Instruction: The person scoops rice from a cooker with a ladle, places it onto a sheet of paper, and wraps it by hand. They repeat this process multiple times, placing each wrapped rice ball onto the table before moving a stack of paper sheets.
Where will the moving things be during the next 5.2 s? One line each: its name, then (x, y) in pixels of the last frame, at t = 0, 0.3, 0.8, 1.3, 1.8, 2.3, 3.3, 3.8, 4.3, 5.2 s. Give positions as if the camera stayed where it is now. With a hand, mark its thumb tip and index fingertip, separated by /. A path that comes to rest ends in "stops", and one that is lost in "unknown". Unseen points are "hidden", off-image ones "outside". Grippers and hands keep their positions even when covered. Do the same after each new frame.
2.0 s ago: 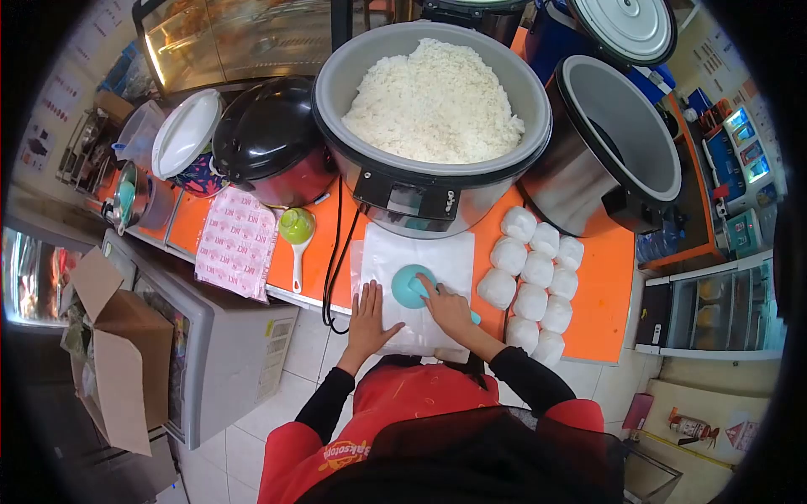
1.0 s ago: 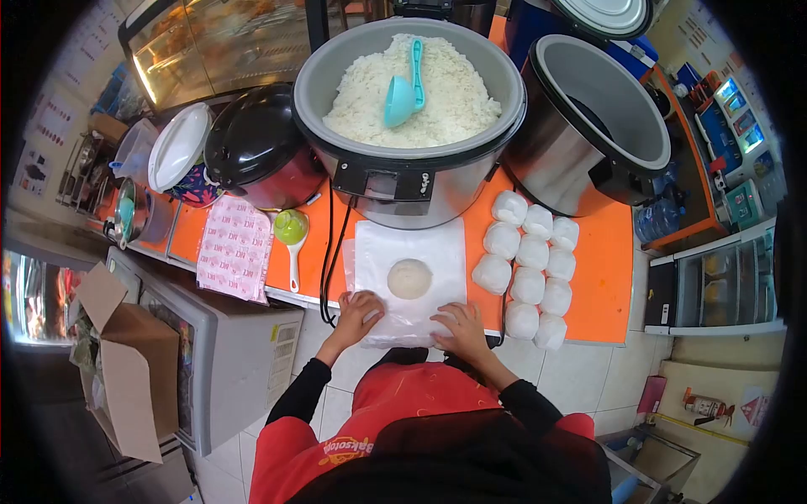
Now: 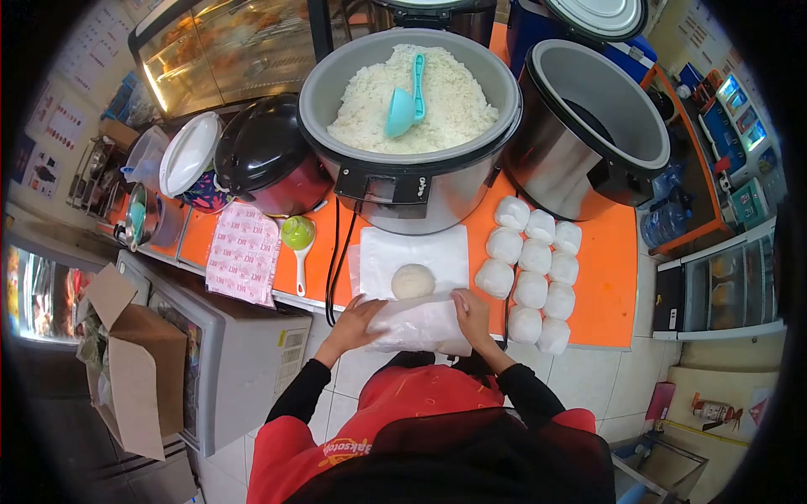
white paper wrapper with rice ball: (412, 285) (413, 281) (411, 280) (412, 282) (410, 285) (411, 293) (412, 292) (472, 306) (491, 309) (486, 309)
left hand: (386, 327)/(388, 304) (374, 280)/(369, 278) (380, 285)/(368, 285) (378, 266)/(379, 260) (392, 264)/(408, 247) (382, 308)/(387, 297) (412, 310)/(389, 272) (472, 302)/(472, 295) (493, 319)/(472, 294) (388, 204)/(382, 182)
right hand: (455, 298)/(456, 294) (453, 278)/(451, 274) (423, 283)/(432, 260) (431, 260)/(418, 236) (432, 257)/(428, 253) (441, 305)/(440, 298) (422, 313)/(432, 279) (475, 314)/(493, 295) (485, 351)/(508, 329) (424, 97)/(418, 99)

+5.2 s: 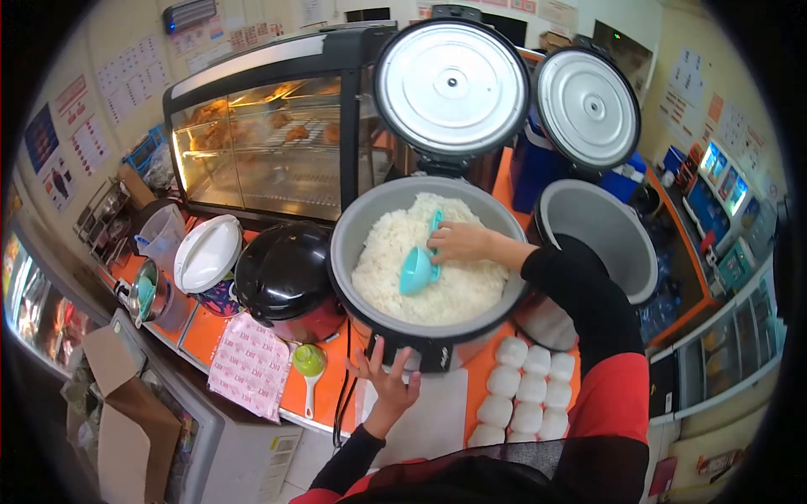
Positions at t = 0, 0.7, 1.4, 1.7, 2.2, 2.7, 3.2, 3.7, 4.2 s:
teal plastic ladle: (422, 260) (461, 238) (453, 265) (419, 250) (445, 313) (444, 304) (478, 405) (416, 416) (449, 250)
left hand: (414, 370)/(410, 351) (399, 359)/(410, 344) (398, 362)/(408, 351) (400, 365)/(408, 353) (398, 361)/(405, 349) (397, 360)/(404, 348) (387, 405)/(372, 384) unknown
right hand: (444, 256)/(438, 258) (439, 227)/(458, 226) (426, 254)/(460, 260) (408, 231)/(427, 238) (424, 282)/(456, 303) (432, 290)/(443, 303) (474, 397)/(477, 420) (417, 428)/(420, 409) (476, 330)/(501, 291)

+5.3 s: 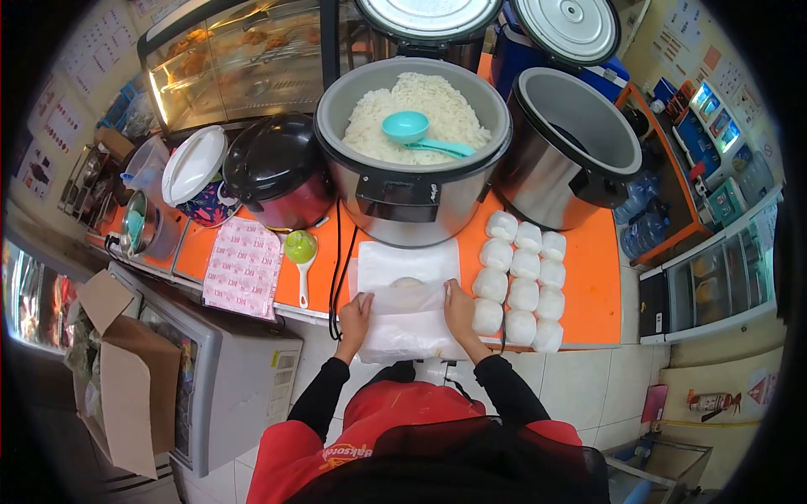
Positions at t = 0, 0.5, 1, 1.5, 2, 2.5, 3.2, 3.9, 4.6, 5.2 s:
white paper wrapper with rice ball: (407, 297) (407, 290) (405, 299) (405, 297) (411, 297) (408, 301) (406, 296) (413, 296) (557, 264) (558, 249)
left hand: (370, 299)/(368, 297) (377, 321)/(378, 325) (368, 313)/(361, 304) (352, 278)/(356, 274) (391, 300)/(401, 281) (376, 318)/(384, 306) (386, 298)/(388, 272) (421, 304)/(402, 284) (463, 303)/(464, 270) (366, 298)/(348, 275)
right hand: (446, 289)/(449, 288) (428, 295)/(433, 276) (422, 297)/(428, 277) (425, 264)/(424, 261) (432, 298)/(429, 292) (432, 321)/(433, 314) (429, 300)/(432, 285) (417, 324)/(432, 289) (559, 260)/(562, 255) (563, 242)/(577, 237)

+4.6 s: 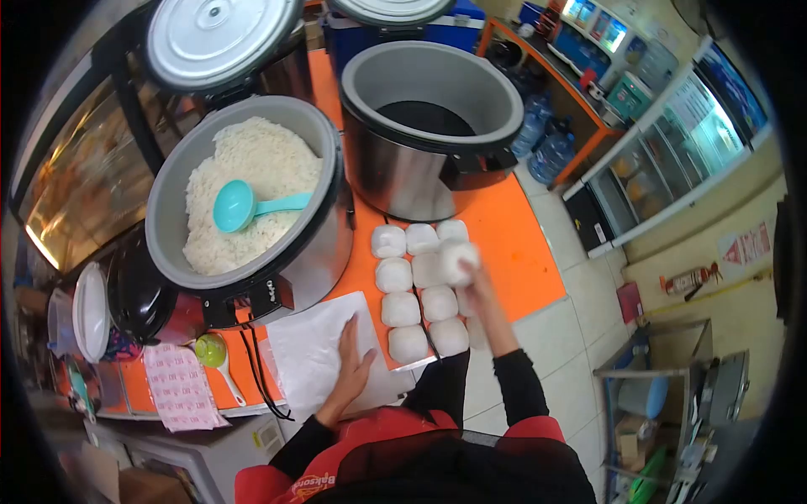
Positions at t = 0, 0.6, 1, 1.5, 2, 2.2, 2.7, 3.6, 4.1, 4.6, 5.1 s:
white paper wrapper with rice ball: (459, 263) (475, 239) (482, 235) stops
pink printed paper sheets: (183, 386) (183, 386) (178, 387) (178, 392) (217, 413) (221, 411) (212, 412) (253, 382) (195, 395) (180, 397) (181, 394)
left hand: (372, 356)/(357, 323) (285, 381)/(259, 368) (208, 392)/(183, 388) (195, 413)/(200, 409) (166, 441)/(147, 441) (196, 443)/(196, 431) (213, 440)/(201, 430) (187, 399)/(188, 398) (169, 401)/(168, 400) (203, 392)/(184, 382) (192, 330)/(171, 313)
right hand: (459, 262)/(462, 250) (455, 243)/(470, 231) (247, 392)/(241, 389) (210, 403)/(209, 389) (200, 380)/(202, 392) (193, 370)/(197, 387) (224, 393)/(205, 375) (258, 388)/(259, 382) (223, 391)/(216, 385) (182, 429)/(160, 428) (264, 219)/(264, 203)

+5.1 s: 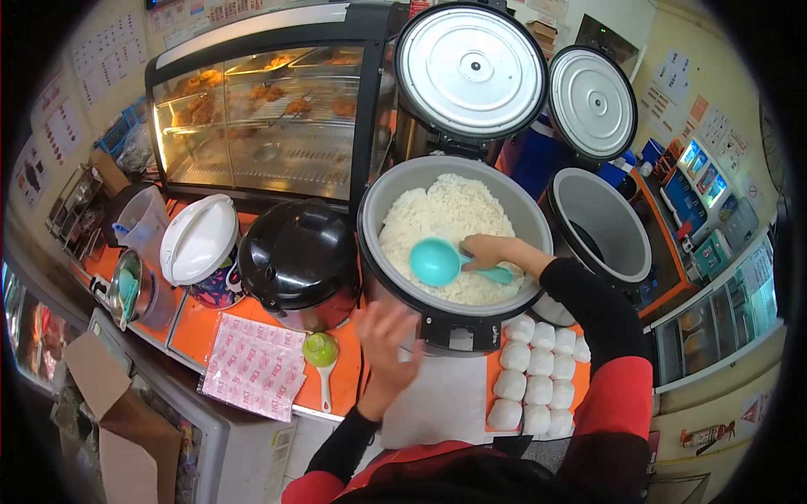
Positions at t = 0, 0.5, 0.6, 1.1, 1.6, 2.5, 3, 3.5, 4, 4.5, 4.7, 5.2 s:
teal plastic ladle: (450, 263) (431, 196) (433, 210) (491, 281) (458, 248) (469, 299) (461, 243) (478, 295) (472, 297) (519, 326) (479, 406) (480, 385)
left hand: (416, 337)/(412, 315) (437, 332)/(460, 327) (440, 331)/(458, 328) (442, 332)/(454, 333) (444, 337)/(453, 341) (445, 336)/(451, 336) (445, 338)/(451, 338) (444, 336)/(450, 338) (446, 337)/(449, 339) (430, 414)/(424, 395) (420, 432)/(400, 400) (411, 441)/(408, 412)
right hand: (465, 271)/(464, 256) (423, 184)/(441, 184) (425, 196)/(441, 200) (483, 260)/(506, 267) (463, 232)/(482, 244) (463, 270)/(496, 288) (459, 219)/(482, 231) (475, 257)/(505, 275) (471, 269)/(493, 288) (528, 331)/(536, 359) (494, 401)/(491, 420) (485, 403)/(499, 384)

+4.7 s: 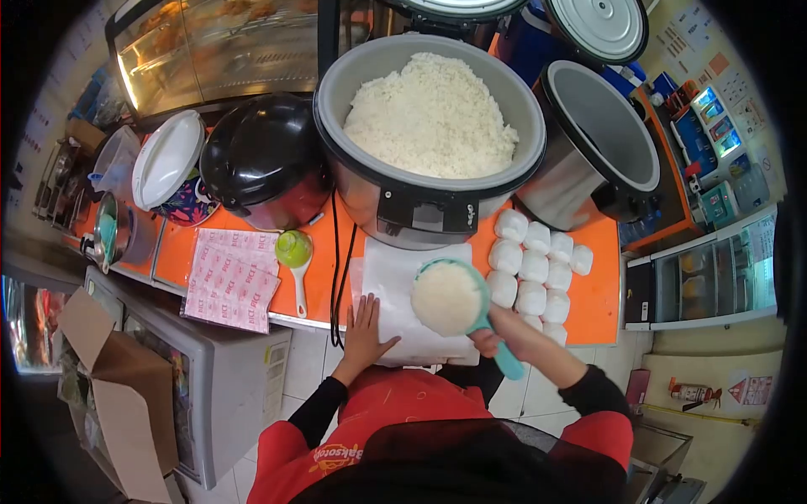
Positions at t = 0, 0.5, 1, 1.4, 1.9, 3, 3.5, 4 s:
teal plastic ladle: (462, 309) (465, 286) (426, 134) stops
white paper wrapper with rice ball: (410, 302) (410, 302) (418, 306) (422, 306) (426, 308) (420, 305) (416, 304) (424, 309)
left hand: (398, 338)/(376, 301) (390, 348)/(385, 315) (383, 334)/(383, 325) (384, 329)/(384, 320) (387, 336)/(390, 328) (376, 314)/(363, 309) (368, 283)/(368, 276) (400, 284)/(422, 264)
right hand: (473, 302)/(470, 325) (467, 306)/(483, 284) (445, 321)/(443, 312) (439, 342)/(441, 337) (446, 338)/(447, 329) (429, 305)/(440, 283) (430, 264)/(425, 254) (446, 291)/(448, 283)

